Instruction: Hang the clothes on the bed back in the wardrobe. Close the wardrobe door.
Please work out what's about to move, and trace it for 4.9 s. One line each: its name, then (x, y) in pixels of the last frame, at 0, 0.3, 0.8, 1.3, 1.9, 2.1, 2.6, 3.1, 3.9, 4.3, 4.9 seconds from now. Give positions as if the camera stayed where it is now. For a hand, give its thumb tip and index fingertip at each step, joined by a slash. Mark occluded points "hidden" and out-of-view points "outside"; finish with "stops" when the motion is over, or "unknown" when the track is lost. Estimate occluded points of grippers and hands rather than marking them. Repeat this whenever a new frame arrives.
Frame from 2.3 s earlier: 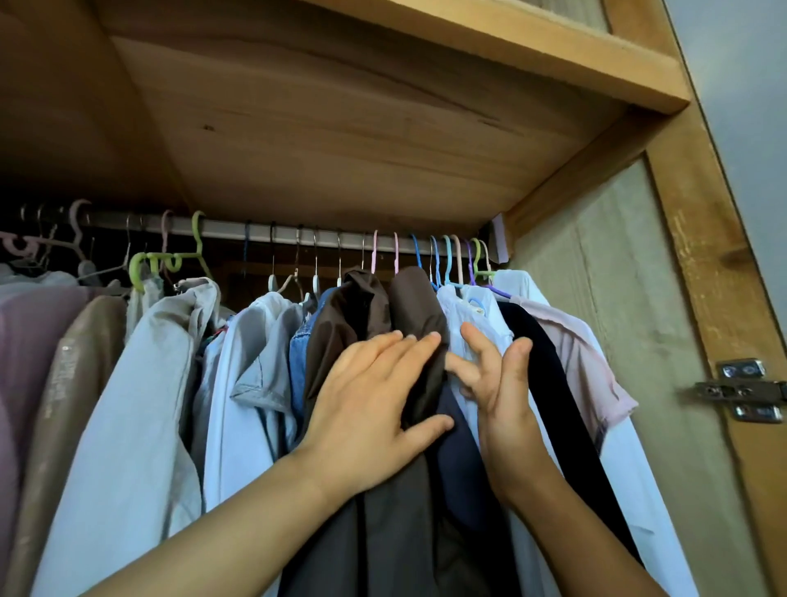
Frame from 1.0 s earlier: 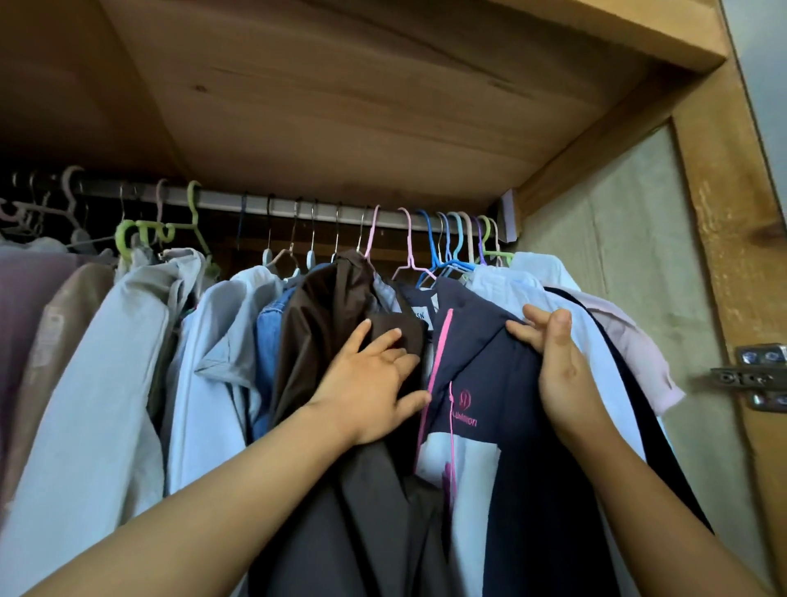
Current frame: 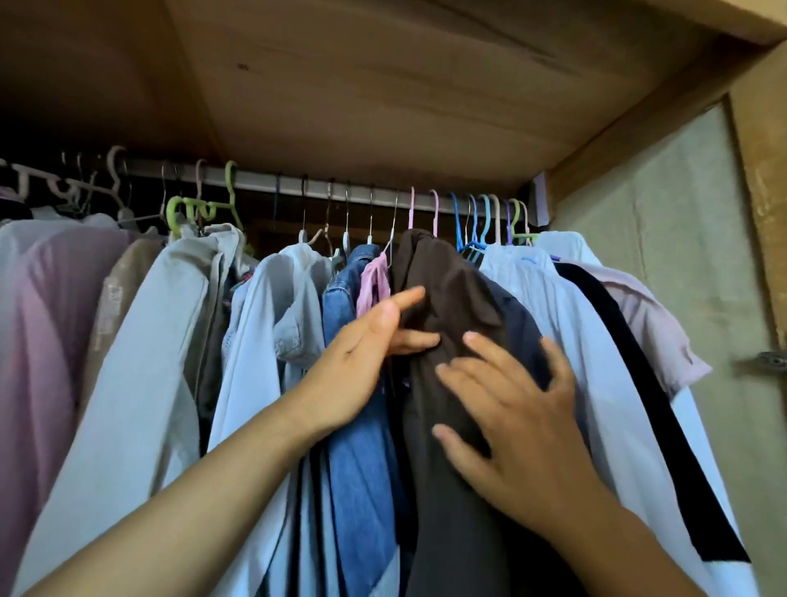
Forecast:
dark brown jacket: (455, 425) (484, 430) (476, 450) (489, 457) (506, 516) (521, 576) outside stops
blue denim jacket: (357, 437) (344, 463) (306, 492) (332, 508) (338, 497) (365, 529) outside stops
left hand: (398, 303)/(431, 291) (409, 376)/(413, 374) (383, 406)/(364, 418) (391, 442)/(379, 446) outside outside unknown
right hand: (436, 429)/(437, 375) (522, 467)/(500, 374) (488, 468)/(455, 400) (478, 558)/(466, 493) outside outside unknown

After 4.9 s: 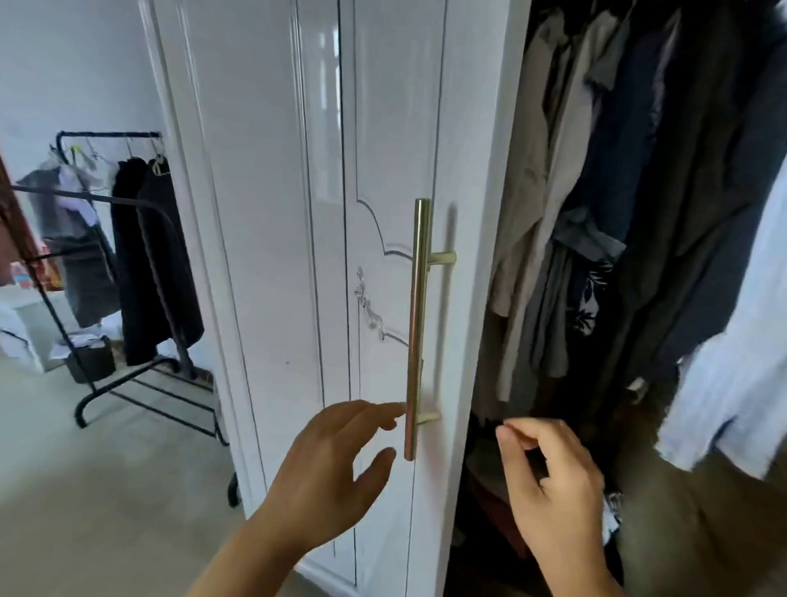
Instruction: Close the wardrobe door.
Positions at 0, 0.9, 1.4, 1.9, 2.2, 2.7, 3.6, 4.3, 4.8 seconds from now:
white wardrobe door with gold handle: (412, 295) (445, 267) (452, 259) (487, 266) (487, 266) (487, 266) (487, 266) (487, 266) (458, 252)
left hand: (390, 448)/(407, 405) (470, 369)/(494, 359) (488, 361)/(498, 354) (515, 407)/(530, 402) (565, 468)/(580, 464) (687, 546)/(714, 539) (550, 478)/(570, 471) (532, 393)/(542, 372) (567, 366)/(574, 339)
right hand: (504, 429)/(501, 427) (545, 378)/(544, 374) (547, 356)/(549, 353) (608, 393)/(616, 385) (724, 515)/(737, 499) outside outside (605, 374)/(604, 374) (590, 353)/(586, 347)

